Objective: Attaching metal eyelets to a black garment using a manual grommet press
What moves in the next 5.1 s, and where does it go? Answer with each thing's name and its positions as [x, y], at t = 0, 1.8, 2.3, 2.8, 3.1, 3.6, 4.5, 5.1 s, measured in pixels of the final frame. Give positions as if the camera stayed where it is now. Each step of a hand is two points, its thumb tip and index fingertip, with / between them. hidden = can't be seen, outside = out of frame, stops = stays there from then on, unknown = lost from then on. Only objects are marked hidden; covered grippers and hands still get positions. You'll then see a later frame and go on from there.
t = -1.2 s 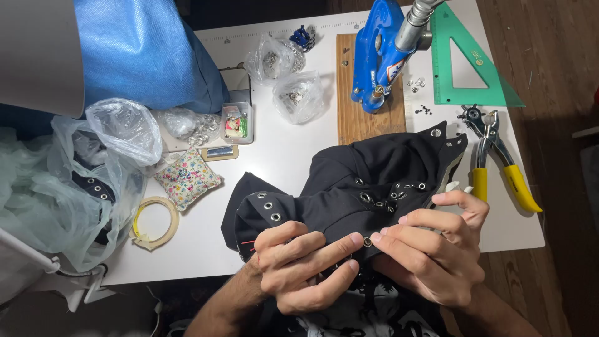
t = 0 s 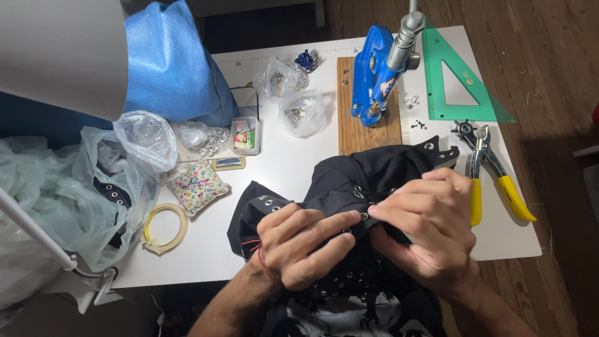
black garment with eyelets: [351, 201] [431, 235] [474, 253] [353, 245] [344, 209] [333, 182] [335, 182] [341, 175]
left hand: [339, 239]/[346, 238] [422, 252]/[414, 213] [407, 78]/[268, 49] [347, 199]/[296, 180] [334, 155]/[302, 132] [323, 118]/[292, 104] [315, 124]/[293, 101] [372, 119]/[371, 101]
right hand: [369, 221]/[372, 210] [578, 213]/[567, 192] unknown

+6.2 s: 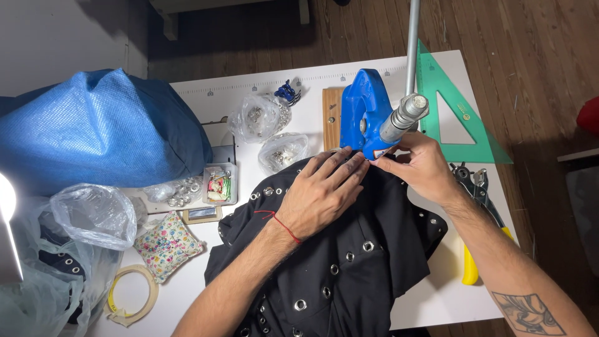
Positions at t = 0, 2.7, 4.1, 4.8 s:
black garment with eyelets: [328, 248] [324, 252] [315, 246] [321, 252]
blue-handled grommet press lever: [414, 28] [525, 62] [481, 205] [419, 14]
right hand: [371, 159]/[375, 150] outside [550, 301]/[516, 299] outside

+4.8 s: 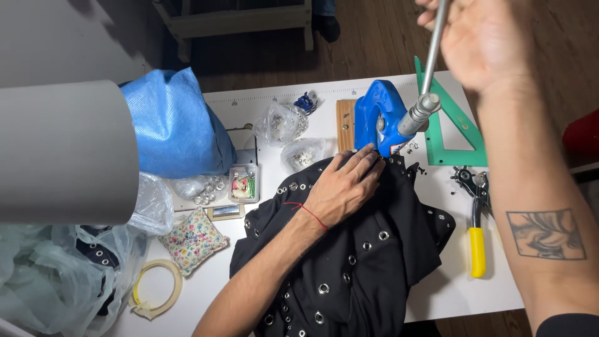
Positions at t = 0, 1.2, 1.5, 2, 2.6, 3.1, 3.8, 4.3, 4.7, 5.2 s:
black garment with eyelets: [342, 243] [347, 251] [349, 259] [353, 268] [349, 266] [337, 264] [336, 267] [336, 260] [345, 268] [352, 276]
blue-handled grommet press lever: [440, 23] [430, 43] stops
small silver eyelet: hidden [384, 174] [386, 196] hidden hidden hidden hidden hidden hidden hidden
left hand: [379, 180]/[382, 161] [366, 173]/[364, 166] [365, 193]/[364, 181] [343, 223]/[347, 218] [342, 221]/[341, 222] [342, 219]/[341, 221] [346, 237]/[347, 239] [351, 228]/[349, 229] [374, 225]/[372, 214] [389, 209]/[385, 200]
right hand: outside [396, 167]/[393, 174] [405, 197]/[399, 193] [430, 183]/[428, 178] [412, 152]/[413, 152] [391, 199]/[391, 196] [357, 219]/[357, 226] [363, 233]/[357, 226] [375, 236]/[384, 206] [398, 204]/[406, 177]

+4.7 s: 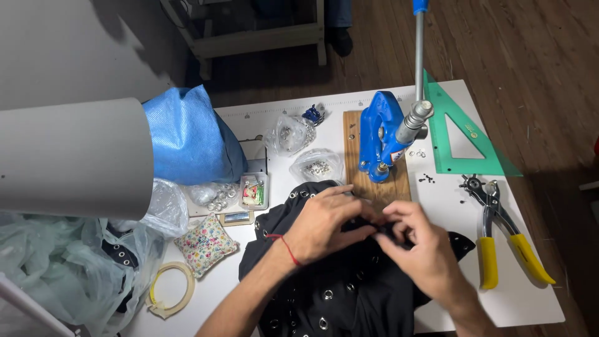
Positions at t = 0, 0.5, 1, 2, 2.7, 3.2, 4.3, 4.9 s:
black garment with eyelets: [346, 271] [354, 280] [349, 277] [351, 257] stops
left hand: [374, 229]/[372, 219] [389, 213]/[385, 205] [387, 214]/[384, 208] [385, 167]/[380, 162] [374, 160]/[377, 157] [372, 158]/[378, 156] [370, 160]/[373, 158] [370, 158]/[372, 157]
right hand: [378, 242]/[386, 212] [401, 210]/[409, 184] [399, 212]/[410, 182] [395, 164]/[412, 141] [397, 163]/[403, 149] [434, 158]/[432, 153] [410, 157]/[413, 156] [400, 168]/[403, 164]

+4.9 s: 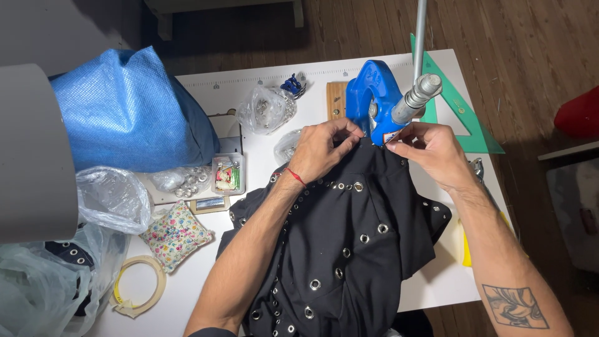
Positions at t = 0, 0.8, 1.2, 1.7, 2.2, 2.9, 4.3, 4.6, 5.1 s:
blue-handled grommet press lever: [420, 23] [420, 23] [420, 23] [420, 23] [420, 23] [420, 23] hidden hidden [515, 85]
left hand: [357, 138]/[359, 136] [357, 136]/[359, 136] [357, 138]/[360, 136] [368, 150]/[367, 146] [369, 155]/[366, 153] [373, 156]/[366, 154] [376, 165]/[370, 148] [373, 165]/[368, 149] [373, 158]/[368, 149]

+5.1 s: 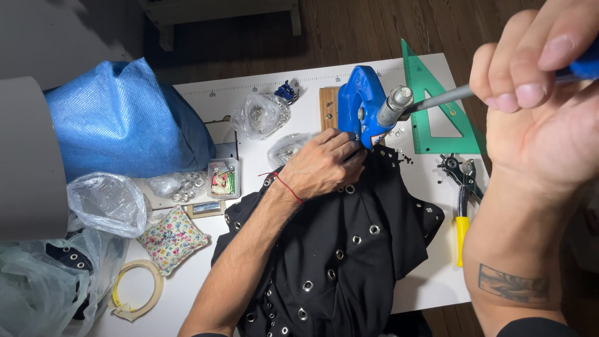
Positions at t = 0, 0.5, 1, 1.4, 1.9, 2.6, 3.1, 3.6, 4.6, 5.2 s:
black garment with eyelets: [328, 239] [325, 238] [325, 239] [327, 238] [336, 234] [343, 240] [326, 263] [327, 257] [298, 271] [303, 276]
blue-handled grommet press lever: [487, 87] [471, 119] [468, 169] [432, 15] [403, 10] stops
left hand: [364, 161]/[360, 153] [366, 172]/[360, 150] [363, 170]/[358, 150] [366, 171]/[361, 151] [364, 165]/[365, 156] [353, 161]/[354, 153] [322, 205]/[323, 192] [329, 208]/[331, 209] [332, 251]/[328, 259] [333, 251]/[327, 260]
right hand: [582, 51]/[542, 79] [573, 160]/[544, 156] [553, 268]/[509, 237] outside [388, 133]/[381, 124] [377, 160]/[373, 158] [411, 182]/[410, 182] [418, 144]/[416, 138] [298, 115]/[283, 117] [309, 139]/[303, 151]

